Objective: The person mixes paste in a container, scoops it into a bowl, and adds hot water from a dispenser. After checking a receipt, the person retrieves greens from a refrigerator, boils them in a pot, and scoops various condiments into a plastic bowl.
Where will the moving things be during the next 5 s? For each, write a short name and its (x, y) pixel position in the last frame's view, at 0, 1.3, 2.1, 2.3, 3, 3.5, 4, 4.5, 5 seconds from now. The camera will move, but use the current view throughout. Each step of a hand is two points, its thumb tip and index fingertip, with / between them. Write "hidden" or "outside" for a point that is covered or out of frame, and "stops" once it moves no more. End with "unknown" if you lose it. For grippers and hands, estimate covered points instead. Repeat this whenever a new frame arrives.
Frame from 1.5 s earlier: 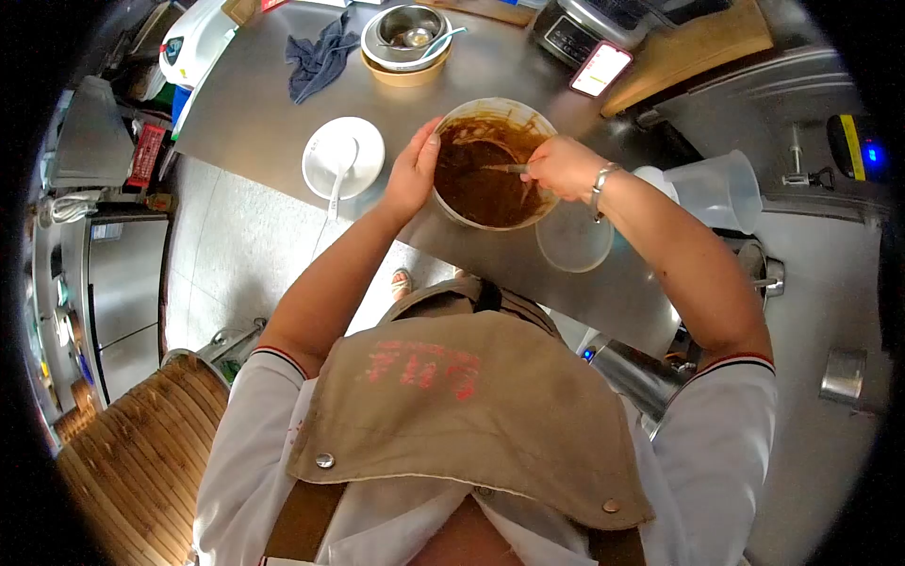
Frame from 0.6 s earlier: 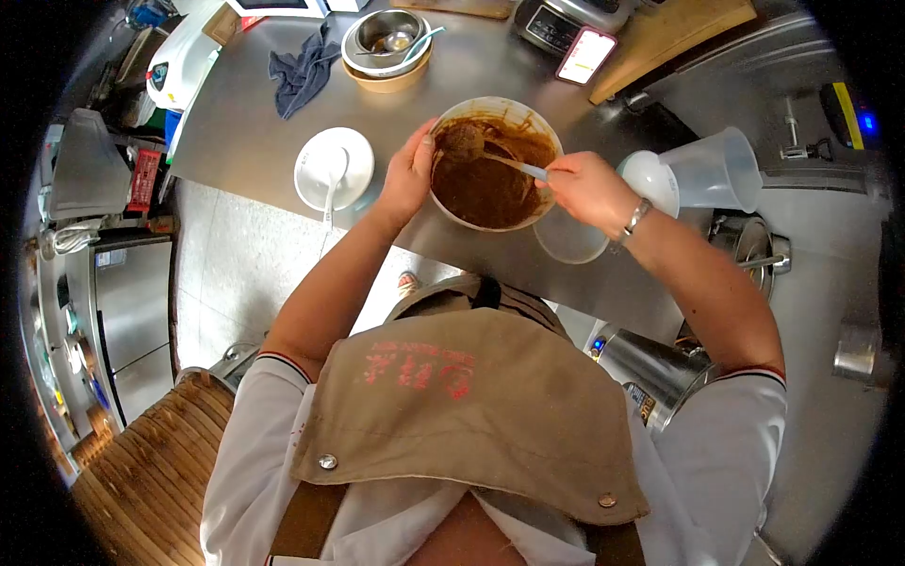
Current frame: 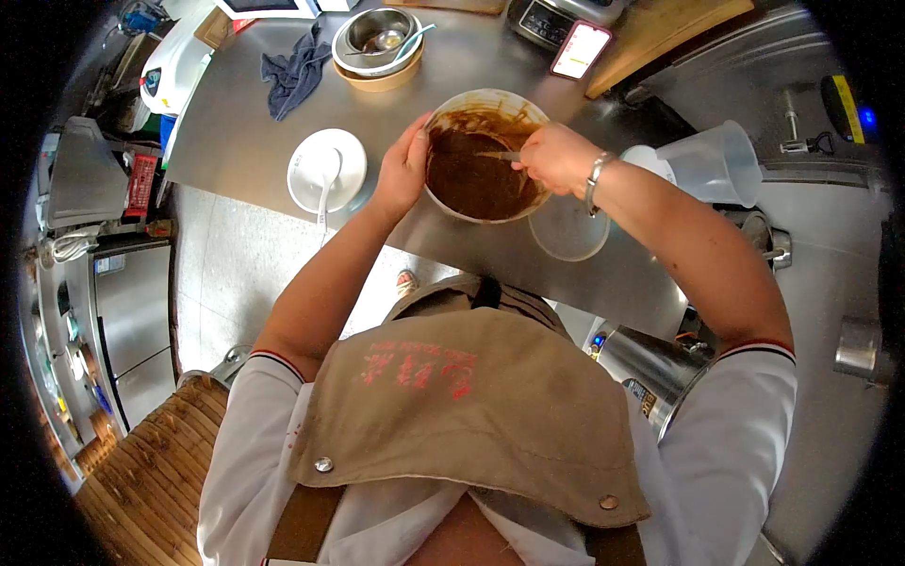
plastic tub of brown paste: (486, 157) hidden (499, 146) (502, 143) (511, 125) (515, 124) stops
long metal serving spoon: (495, 156) (513, 157) (520, 155) (522, 155) (553, 107) (505, 126) (500, 131) (494, 137) (489, 142)
right hand: (522, 161)/(520, 171) (559, 162)/(557, 173) (559, 149)/(565, 153) (560, 154)/(565, 160) (572, 124)/(578, 126) (544, 150)/(544, 152) (564, 132)/(558, 129) (523, 148)/(521, 151) (524, 155)/(525, 159)

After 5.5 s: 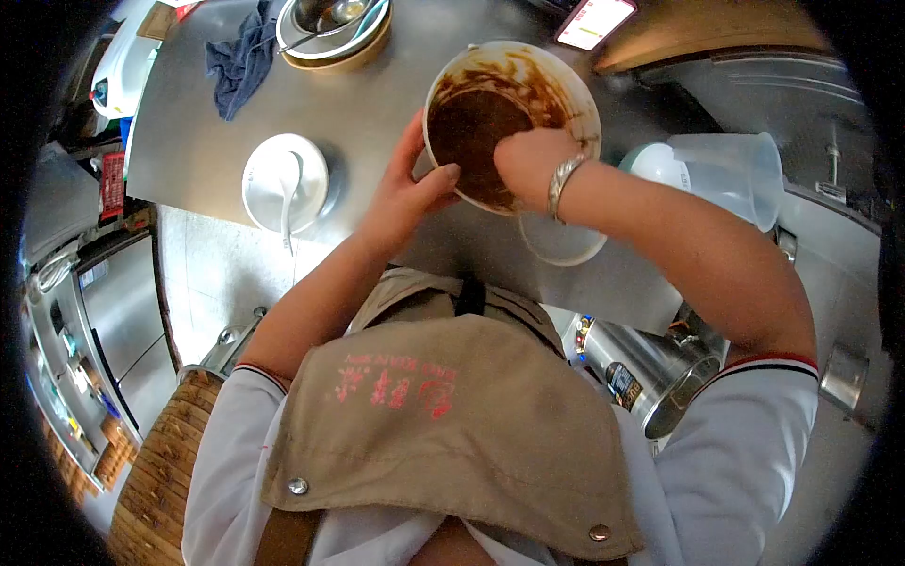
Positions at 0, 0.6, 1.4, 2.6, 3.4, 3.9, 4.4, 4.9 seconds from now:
long metal serving spoon: hidden hidden (560, 138) (597, 172) (583, 189) (566, 190) (355, 197) (344, 209)
teal and white soup spoon: (287, 192) (287, 192) (287, 192) (287, 192) (313, 208) (290, 204) (241, 221) (280, 233)
left hand: (453, 170)/(430, 114) (457, 175)/(423, 137) (456, 171)/(422, 132) (253, 233)/(238, 227) (320, 238)/(331, 248) (297, 243)/(311, 249) (250, 273)/(258, 260) (266, 273)/(274, 263)
right hand: (522, 175)/(523, 176) (557, 158)/(556, 158) (587, 148)/(584, 146) (661, 244)/(635, 228) (641, 281)/(617, 260) (630, 295)/(607, 265) (420, 258)/(410, 232) (392, 258)/(391, 236)

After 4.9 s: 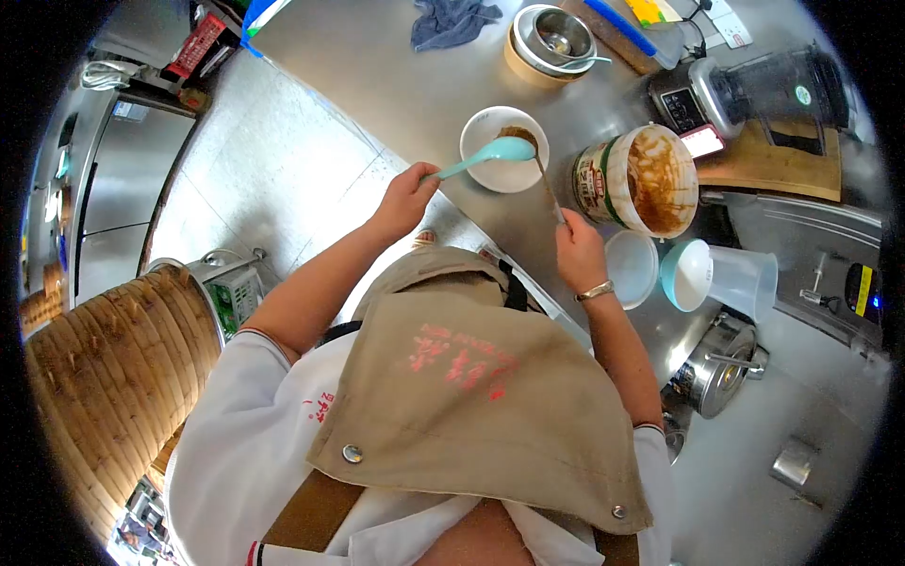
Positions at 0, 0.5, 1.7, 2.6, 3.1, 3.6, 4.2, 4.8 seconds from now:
long metal serving spoon: (542, 173) (533, 169) (541, 175) (542, 171) (570, 157) (569, 168) (578, 164) (571, 175)
teal and white soup spoon: (484, 156) (485, 162) (483, 167) (489, 160) (481, 171) (481, 161) (475, 148) (470, 142)
left hand: (437, 180)/(439, 178) (439, 174)/(434, 172) (454, 184)/(442, 193) (460, 181)/(453, 195) (456, 191)/(447, 206) (452, 173)/(443, 176) (449, 152)/(446, 163) (444, 153)/(443, 162)
right hand: (564, 225)/(562, 212) (557, 222)/(555, 209) (565, 234)/(567, 215) (565, 231)/(567, 211) (587, 227)/(592, 206) (586, 234)/(588, 217) (599, 234)/(598, 219) (608, 241)/(588, 231)

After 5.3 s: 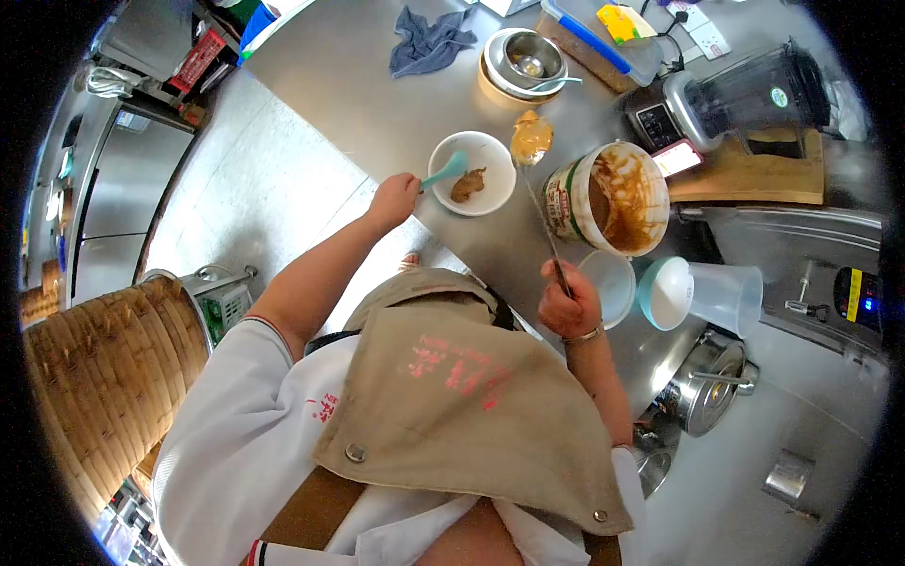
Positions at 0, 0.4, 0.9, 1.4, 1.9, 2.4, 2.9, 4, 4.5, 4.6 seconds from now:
long metal serving spoon: (537, 202) (526, 205) (515, 214) (539, 203) (647, 215) (619, 207) (637, 207) (637, 207) hidden hidden
round translucent plastic lid: (609, 287) (609, 287) (609, 287) (609, 287) (609, 287) (609, 287) (609, 287) (615, 305) (631, 231) (625, 212)
teal and white soup spoon: (444, 171) (448, 157) (457, 146) (452, 159) (463, 166) (458, 169) (449, 164) (454, 173) (477, 187) (477, 187)
left hand: (417, 180)/(415, 190) (415, 175)/(421, 189) (420, 161)/(429, 177) (419, 168)/(419, 178) (430, 167)/(422, 172) (435, 174)/(428, 179) (434, 185)/(430, 194) (437, 178)/(430, 169) (520, 151)/(520, 140) (564, 161)/(555, 143)
right hand: (567, 272)/(546, 271) (558, 266)/(534, 269) (548, 255)/(527, 262) (570, 258)/(546, 261) (677, 270)/(661, 272) (646, 210)/(646, 213) (666, 284)/(664, 270) (615, 342)/(624, 335) (674, 257)/(665, 248) (671, 234)/(662, 228)

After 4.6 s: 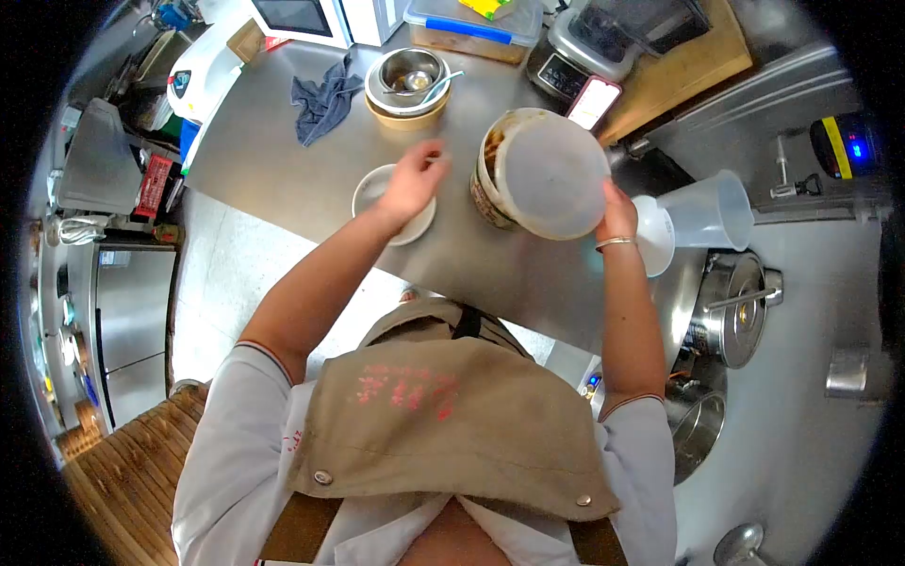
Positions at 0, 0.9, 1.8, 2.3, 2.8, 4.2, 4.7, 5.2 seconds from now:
plastic tub of brown paste: (509, 167) (509, 167) (509, 167) (509, 167) (530, 192) (529, 230) (522, 396) (517, 344)
round translucent plastic lid: (553, 177) (529, 164) (531, 167) (536, 174) (523, 168) (519, 214) (526, 402) (516, 338)
left hand: (448, 159)/(440, 146) (493, 115)/(491, 130) (494, 128)/(481, 118) (517, 142)/(524, 117) (511, 128)/(510, 115) (505, 199)/(504, 189) (525, 382)/(522, 362) (522, 318)/(523, 318)
right hand: (605, 177)/(596, 176) (577, 132)/(576, 144) (576, 127)/(582, 122) (546, 190)/(570, 165) (528, 347)/(529, 350) (549, 300)/(591, 250) (536, 431)/(578, 409) (510, 378)/(543, 379)

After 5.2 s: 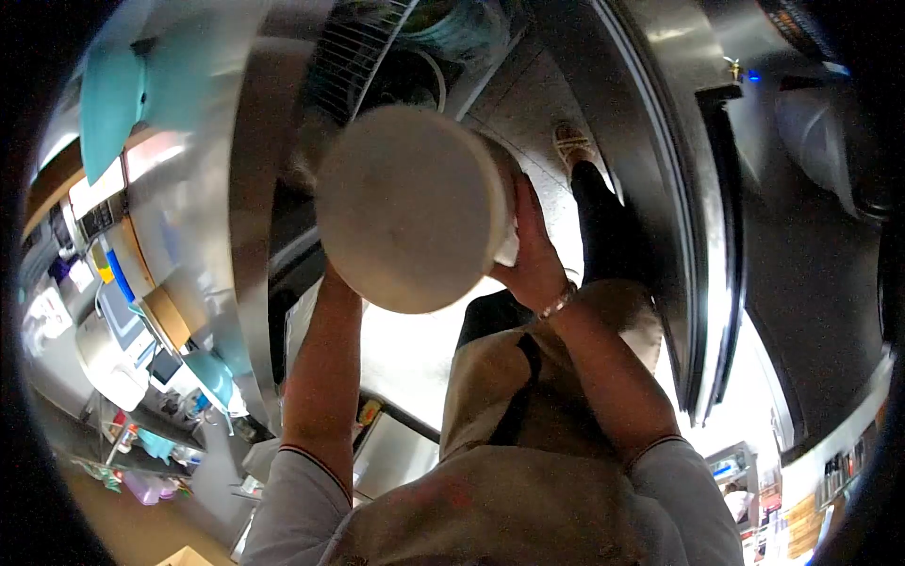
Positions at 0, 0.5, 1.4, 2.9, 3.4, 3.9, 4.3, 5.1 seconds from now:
plastic tub of brown paste: (421, 207) (366, 115) hidden hidden hidden hidden hidden hidden
round translucent plastic lid: (404, 209) (322, 114) hidden hidden hidden hidden hidden hidden
teal and white soup spoon: (213, 397) (213, 397) (213, 397) (172, 412) hidden hidden hidden hidden
white bowl with teal outside: (209, 376) (209, 376) (209, 376) (165, 411) hidden hidden hidden hidden
stainless steel refrigerator door: (653, 198) (653, 198) (650, 94) hidden hidden hidden hidden hidden
left hand: (344, 205)/(372, 181) (279, 139)/(298, 116) (322, 407)/(346, 387) (167, 432)/(168, 401) unknown
right hand: (473, 270)/(521, 177) (399, 141)/(408, 45) (422, 193)/(405, 157) (132, 462)/(120, 429) unknown

